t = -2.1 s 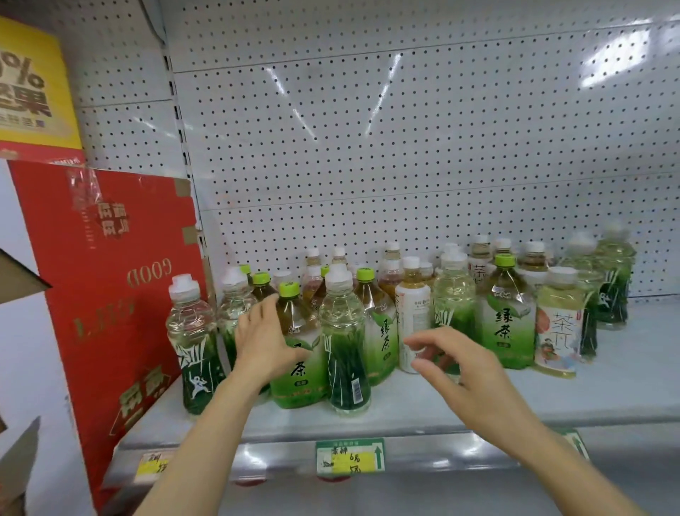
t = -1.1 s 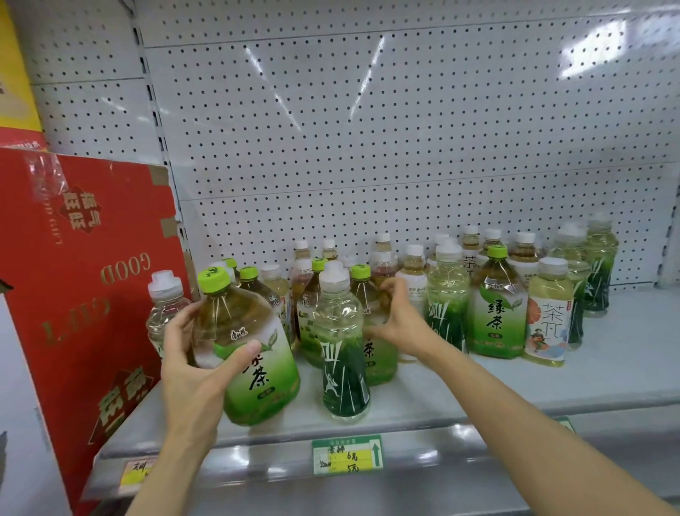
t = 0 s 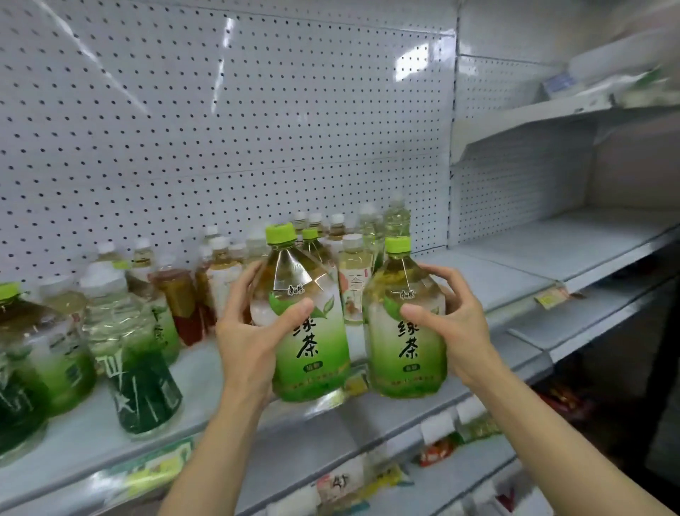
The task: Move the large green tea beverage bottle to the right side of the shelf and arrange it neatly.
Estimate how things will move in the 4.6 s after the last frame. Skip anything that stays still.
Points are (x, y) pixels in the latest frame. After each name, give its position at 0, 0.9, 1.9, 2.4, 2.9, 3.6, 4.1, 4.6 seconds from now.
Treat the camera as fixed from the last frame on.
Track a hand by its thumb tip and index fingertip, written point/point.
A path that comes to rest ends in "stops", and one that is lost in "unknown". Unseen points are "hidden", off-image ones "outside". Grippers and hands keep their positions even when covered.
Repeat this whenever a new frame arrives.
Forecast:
large green tea bottle: (300, 317) (494, 256) (470, 236) (464, 231) stops
large green tea bottle: (404, 322) (596, 287) (537, 227) (492, 225) stops
small green bottle with white cap: (371, 236) (371, 236) (371, 236) (371, 236) (371, 236) (390, 235) (408, 249) (431, 310)
small green bottle with white cap: (397, 220) (397, 220) (397, 220) (397, 220) (397, 220) (397, 220) (411, 236) (439, 277)
left hand: (315, 303)/(268, 253) (514, 242)/(479, 218) (488, 225)/(458, 214) (483, 218)/(451, 209) (438, 227)/(418, 211) (396, 247)/(372, 223) (421, 236)/(391, 234) (449, 276)/(403, 300)
right hand: (400, 314)/(416, 269) (598, 279)/(607, 253) (534, 225)/(537, 205) (492, 224)/(490, 205) (497, 219)/(501, 201) (412, 247)/(413, 221) (413, 235)/(408, 225) (453, 269)/(434, 259)

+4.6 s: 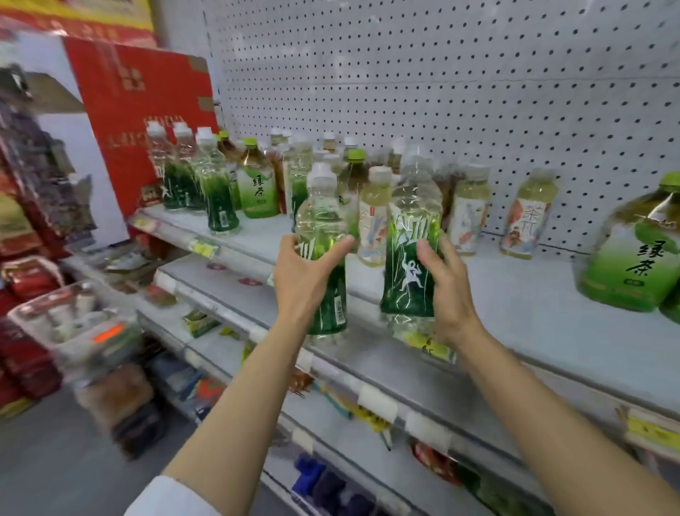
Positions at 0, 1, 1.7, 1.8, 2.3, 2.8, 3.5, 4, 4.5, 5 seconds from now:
small green bottle with white cap: (322, 255) (108, 275) (78, 194) (84, 175) (120, 162) (132, 160) (84, 155) stops
small green bottle with white cap: (412, 250) (192, 257) (156, 227) (157, 221) (159, 202) (142, 188) (143, 185) (157, 189) (148, 180) (144, 168)
left hand: (356, 234)/(319, 235) (132, 251)/(94, 261) (99, 183)/(85, 188) (104, 169)/(91, 171) (137, 154)/(126, 157) (150, 159)/(141, 158) (129, 140)/(109, 121) (187, 141)/(197, 129) stops
right hand: (417, 245)/(416, 226) (183, 253)/(194, 235) (136, 222)/(179, 214) (138, 217)/(185, 208) (145, 202)/(188, 191) (132, 192)/(172, 182) (142, 195)/(170, 176) (160, 201)/(179, 182) (149, 191)/(178, 174) (147, 177)/(172, 160)

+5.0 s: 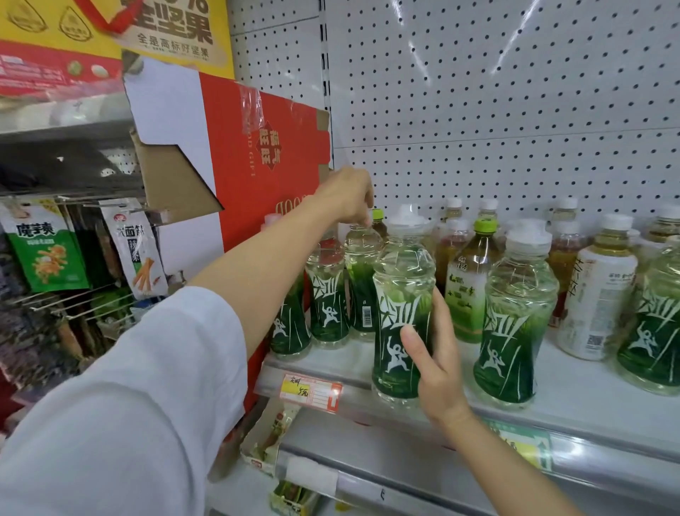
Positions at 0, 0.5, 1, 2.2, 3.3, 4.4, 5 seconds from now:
small green bottle with white cap: (403, 309) (365, 290) (334, 293) hidden (317, 270) hidden hidden
small green bottle with white cap: (363, 277) (343, 238) (348, 241) (348, 241) (348, 241) hidden hidden
large green tea bottle: (408, 267) (408, 267) (408, 267) (408, 289) (408, 283) hidden hidden
large green tea bottle: (364, 236) (364, 236) (364, 236) (385, 249) (376, 105) outside outside
left hand: (369, 227)/(368, 204) (359, 202)/(350, 209) (339, 243)/(351, 221) (385, 219)/(380, 206) (355, 10)/(368, 37) outside outside
right hand: (404, 325)/(429, 281) (355, 299)/(387, 261) (327, 301)/(358, 268) (388, 286)/(431, 235) (395, 269)/(447, 208) unknown

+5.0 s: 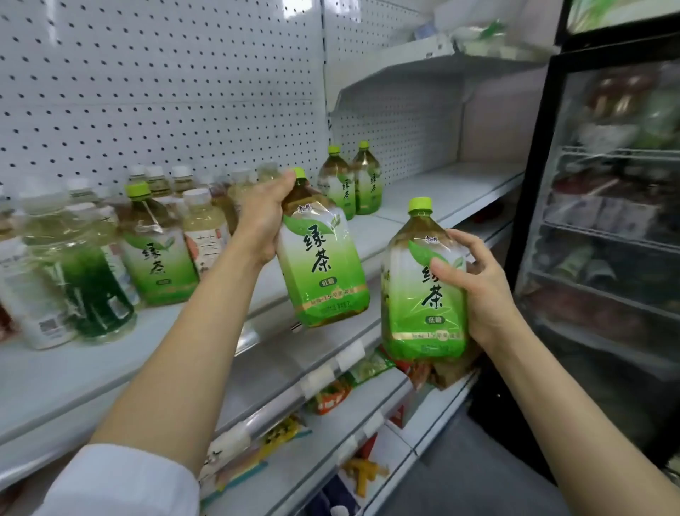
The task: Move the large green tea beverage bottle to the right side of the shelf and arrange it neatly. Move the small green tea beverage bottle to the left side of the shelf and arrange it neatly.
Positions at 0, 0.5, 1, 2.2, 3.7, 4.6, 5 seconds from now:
large green tea bottle: (425, 285) (458, 234) (435, 194) (385, 184) stops
large green tea bottle: (319, 252) (357, 211) (363, 193) stops
yellow tea bottle with illustrated label: (249, 208) (249, 208) (249, 208) (249, 208) (294, 210) (307, 205) (310, 195)
yellow tea bottle with illustrated label: (274, 191) (274, 191) (274, 191) (274, 191) (303, 198) (292, 168) (292, 168)
yellow tea bottle with illustrated label: (206, 232) (206, 232) (206, 232) (206, 232) (206, 232) (220, 239) (271, 226)
left hand: (294, 176)/(312, 190) (337, 153)/(353, 163) (357, 143)/(355, 161) (342, 191)/(313, 171) (300, 182)/(282, 172) (234, 233)/(187, 215) (291, 212)/(247, 214)
right hand: (429, 270)/(437, 233) (465, 222)/(464, 196) (441, 181)/(434, 167) (392, 170)/(393, 153) (301, 198)/(302, 177) (297, 211)/(311, 173) (293, 242)/(295, 201)

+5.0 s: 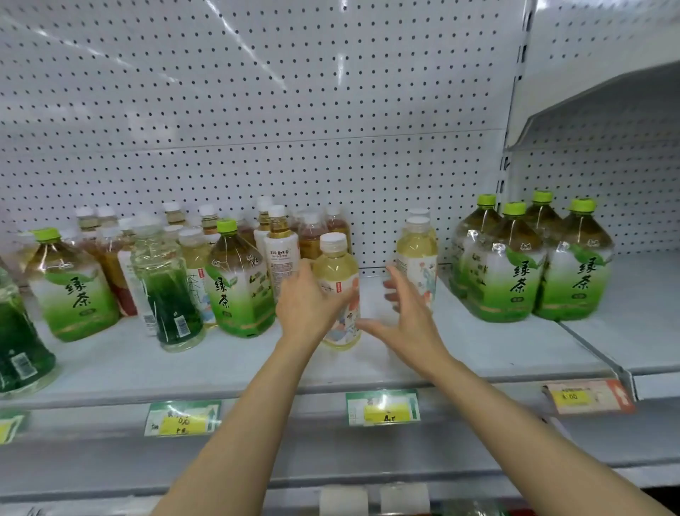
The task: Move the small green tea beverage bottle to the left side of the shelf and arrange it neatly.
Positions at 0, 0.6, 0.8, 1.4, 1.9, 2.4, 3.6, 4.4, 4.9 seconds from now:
yellow tea bottle with illustrated label: (337, 291) (442, 284) stops
large green tea bottle: (238, 282) (238, 282) (238, 282) (244, 286) (293, 293) (355, 290) (577, 289) (570, 296) (570, 296)
small green bottle with white cap: (166, 285) (166, 285) (166, 285) (166, 285) (166, 285) (168, 279) (291, 281) (280, 293) (205, 281)
left hand: (363, 283)/(320, 269) (336, 270)/(307, 247) (268, 251)/(230, 213) (272, 282)/(216, 245) (318, 270)/(261, 241) (191, 294)/(137, 283) (322, 297)/(289, 288) (314, 302)/(264, 287) (236, 292)/(194, 281)
right hand: (354, 320)/(385, 266) (419, 304)/(443, 286) (425, 304)/(450, 283) (357, 302)/(376, 267) (278, 317)/(314, 259) (342, 317)/(380, 258) (601, 321)/(608, 277) (502, 318)/(504, 288) (323, 280)/(336, 237)

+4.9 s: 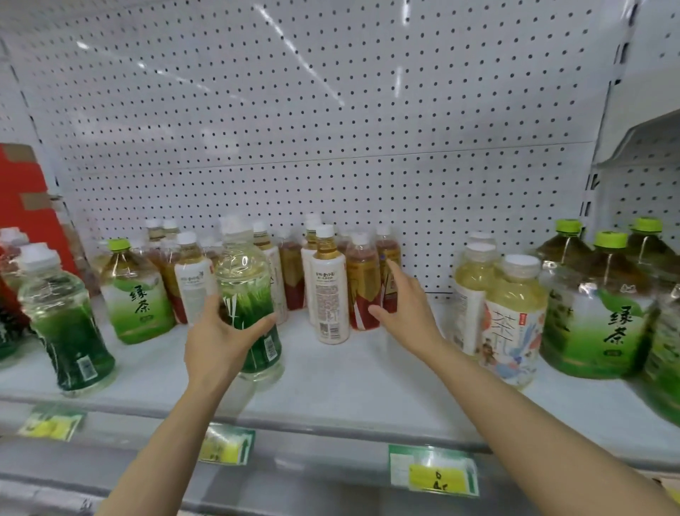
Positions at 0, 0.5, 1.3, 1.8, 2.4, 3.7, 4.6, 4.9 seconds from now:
small green bottle with white cap: (249, 300) (199, 291) (129, 324) outside outside outside outside outside
amber tea bottle with red label: (363, 282) (367, 281) (274, 319) (234, 316) stops
left hand: (277, 314)/(238, 299) (229, 305)/(193, 299) (156, 319)/(111, 296) outside outside outside outside outside
right hand: (368, 307)/(385, 260) (340, 286)/(375, 268) (251, 323)/(285, 288) (209, 323)/(248, 295) (50, 343)/(100, 293) (33, 295)/(59, 270) outside/(37, 295) outside/(33, 304)

